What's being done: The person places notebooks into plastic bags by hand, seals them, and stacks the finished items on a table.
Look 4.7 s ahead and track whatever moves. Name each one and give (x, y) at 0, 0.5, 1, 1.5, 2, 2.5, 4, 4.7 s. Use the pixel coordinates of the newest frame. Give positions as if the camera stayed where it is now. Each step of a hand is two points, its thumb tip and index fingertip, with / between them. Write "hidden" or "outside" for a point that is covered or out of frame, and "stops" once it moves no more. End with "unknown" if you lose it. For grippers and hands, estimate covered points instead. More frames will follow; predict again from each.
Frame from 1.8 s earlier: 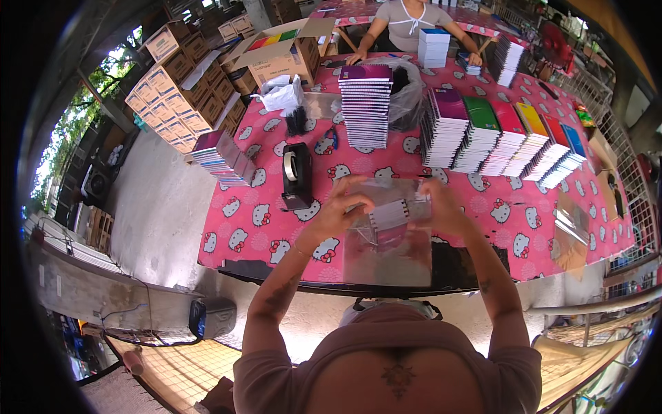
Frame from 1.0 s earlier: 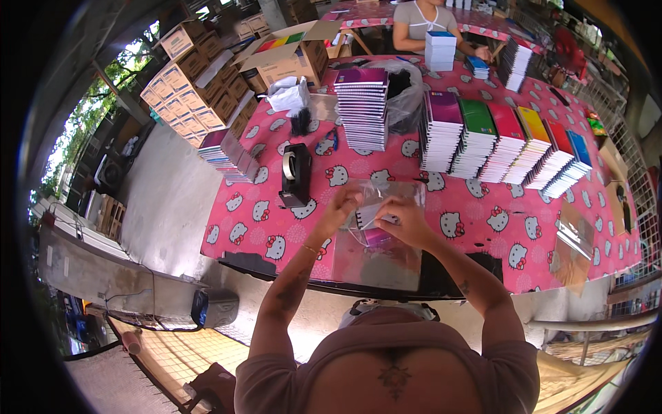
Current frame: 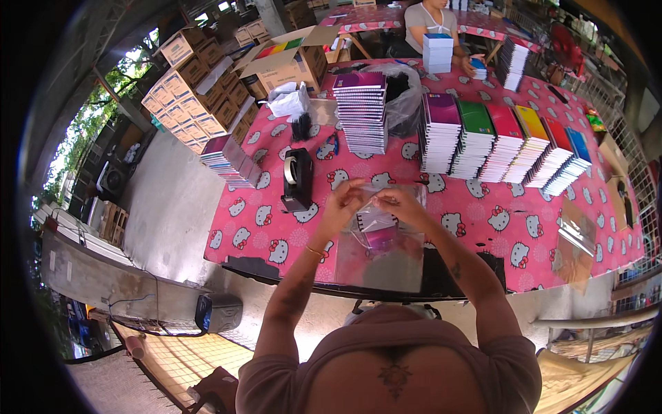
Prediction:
left hand: (365, 199)/(366, 188) (372, 239)/(372, 222) (372, 216)/(365, 199) (287, 194)/(288, 194) (319, 195)/(318, 194) (375, 214)/(379, 215) (286, 197)/(287, 196) (296, 206)/(295, 206)
right hand: (374, 208)/(370, 195) (385, 234)/(381, 222) (384, 212)/(389, 192) (385, 214)/(390, 200) (386, 215)/(393, 202) (384, 214)/(390, 200) (379, 229)/(381, 213) (373, 247)/(377, 231)

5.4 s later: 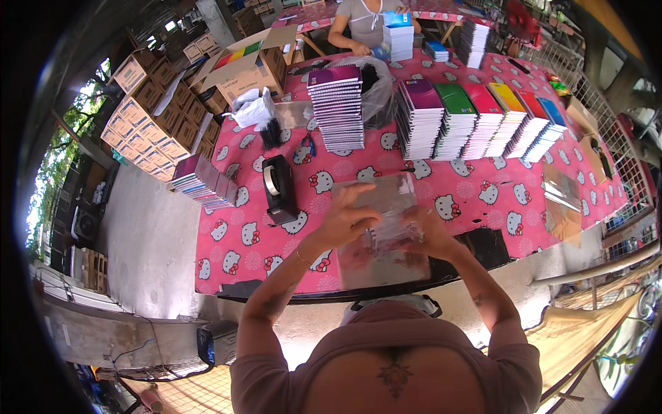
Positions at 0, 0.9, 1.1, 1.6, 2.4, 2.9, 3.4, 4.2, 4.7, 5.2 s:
left hand: (374, 225)/(377, 220) (374, 219)/(380, 214) (367, 223)/(371, 216) (369, 223)/(373, 218) (373, 227)/(372, 207) (379, 225)/(377, 218) (342, 207)/(339, 201) (272, 200)/(269, 204) (263, 228)/(260, 230) (381, 216)/(374, 208)
right hand: (404, 248)/(402, 221) (402, 234)/(396, 214) (407, 220)/(401, 211) (396, 249)/(391, 229) (388, 224)/(381, 203) (390, 228)/(388, 213) (387, 219)/(389, 202) stops

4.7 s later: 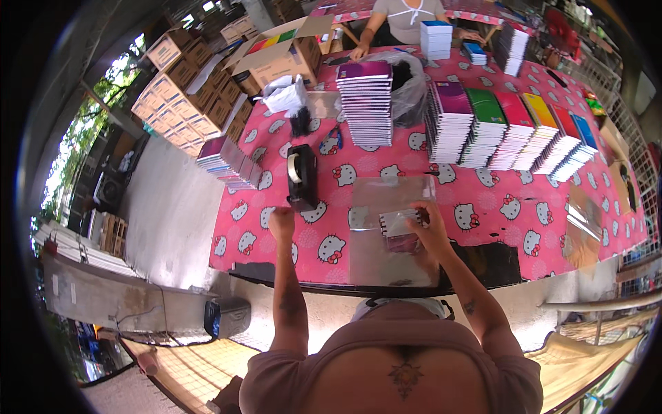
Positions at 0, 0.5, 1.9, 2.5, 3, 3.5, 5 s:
plastic-wrapped purple notebook bundle: (399, 228) (403, 227) (284, 166) (205, 139) (212, 138) stops
blue spiral notebook: (584, 131) (584, 131) (584, 131) (584, 131) (584, 131) (597, 175) hidden
green spiral notebook: (486, 107) (486, 107) (486, 107) (486, 107) (486, 107) (486, 107) (511, 106)
left hand: (286, 211)/(283, 212) (401, 216)/(396, 207) (270, 175)/(267, 172) (194, 143)/(197, 161) (473, 157)/(474, 135) (567, 138)/(576, 130) (495, 142)/(500, 122)
right hand: (408, 222)/(412, 207) (410, 221)/(416, 204) (406, 208)/(406, 195) (451, 242)/(454, 236) (565, 174)/(579, 158) (586, 199)/(587, 190) (559, 149)/(567, 129)

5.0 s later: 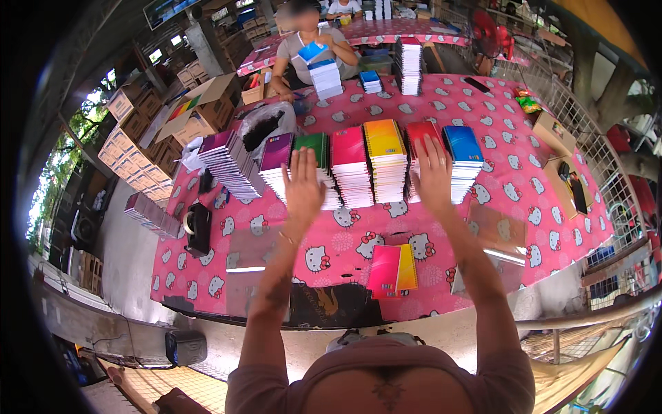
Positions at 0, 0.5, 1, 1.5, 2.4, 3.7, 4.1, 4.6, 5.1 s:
bundle of assorted spiral notebooks: hidden hidden hidden hidden hidden (336, 291) (250, 299) stops
green spiral notebook: (311, 150) (362, 230) (390, 275) (390, 275) hidden hidden hidden hidden hidden
red spiral notebook: (424, 140) (403, 254) (412, 278) (412, 278) hidden hidden hidden hidden hidden
blue spiral notebook: (462, 144) (462, 144) (462, 144) (407, 256) hidden hidden hidden hidden hidden
yellow spiral notebook: (384, 138) (384, 138) (384, 138) (383, 229) (382, 274) hidden hidden hidden hidden
purple spiral notebook: (276, 152) (276, 152) (276, 152) (276, 152) (338, 190) (343, 285) hidden hidden hidden
left hand: (318, 187)/(317, 166) (329, 251)/(332, 236) (390, 246)/(392, 229) (360, 257)/(368, 245) (317, 217)/(326, 201) (321, 307)/(322, 284) (263, 312)/(253, 285) (261, 315)/(251, 282) (261, 306)/(248, 282)
right hand: (414, 172)/(416, 147) (422, 261)/(420, 254) (438, 217)/(437, 197) (430, 250)/(426, 243) (394, 238)/(389, 227) (348, 283)/(348, 280) (270, 307)/(277, 277) (261, 312)/(270, 283) (266, 312)/(269, 279)

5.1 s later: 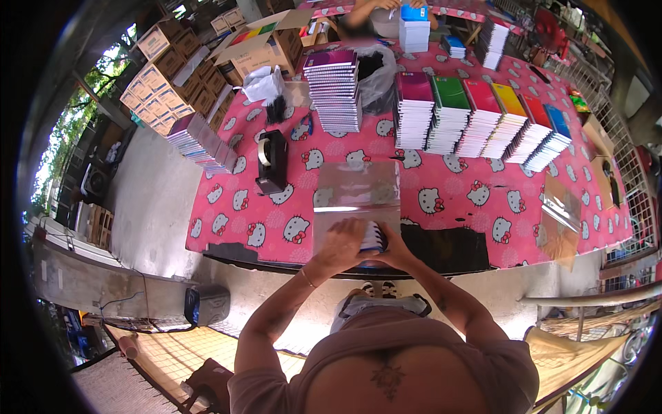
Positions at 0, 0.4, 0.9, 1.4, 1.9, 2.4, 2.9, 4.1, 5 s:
bundle of assorted spiral notebooks: (370, 239) (353, 205) (358, 204) stops
left hand: (374, 249)/(361, 219) (352, 193)/(339, 204) (343, 192)/(336, 209) (329, 218)/(327, 219) (328, 250)/(330, 246) (322, 209)/(325, 207) (353, 172)/(353, 170) (356, 209)/(358, 201) (283, 188)/(281, 187)
right hand: (367, 257)/(374, 220) (393, 228)/(394, 194) (383, 203)/(379, 204) (385, 226)/(385, 226) (379, 253)/(379, 247) (377, 223)/(379, 215) (347, 238)/(349, 215) (352, 234)/(351, 215) (370, 223)/(369, 208)

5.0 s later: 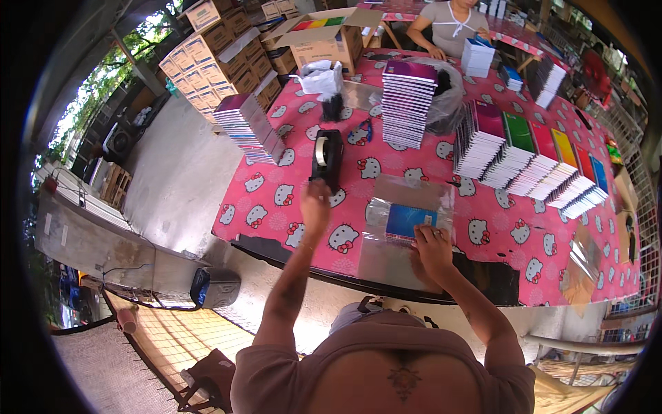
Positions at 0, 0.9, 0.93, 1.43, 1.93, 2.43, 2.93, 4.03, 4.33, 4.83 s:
left hand: (332, 193)/(330, 191) (406, 222)/(398, 224) (408, 224)/(398, 225) (416, 244)/(415, 234) (342, 191)/(336, 181) (307, 191)/(307, 191) (396, 212)/(403, 202) (409, 220)/(411, 200) (408, 226)/(412, 214) (405, 203)/(401, 193)
right hand: (417, 244)/(418, 229) (414, 247)/(417, 233) (414, 247)/(417, 233) (416, 203)/(412, 196) (434, 221)/(431, 202) (411, 226)/(411, 209) (399, 234)/(401, 213) (421, 221)/(419, 203) (423, 227)/(422, 216) (424, 215)/(434, 197)

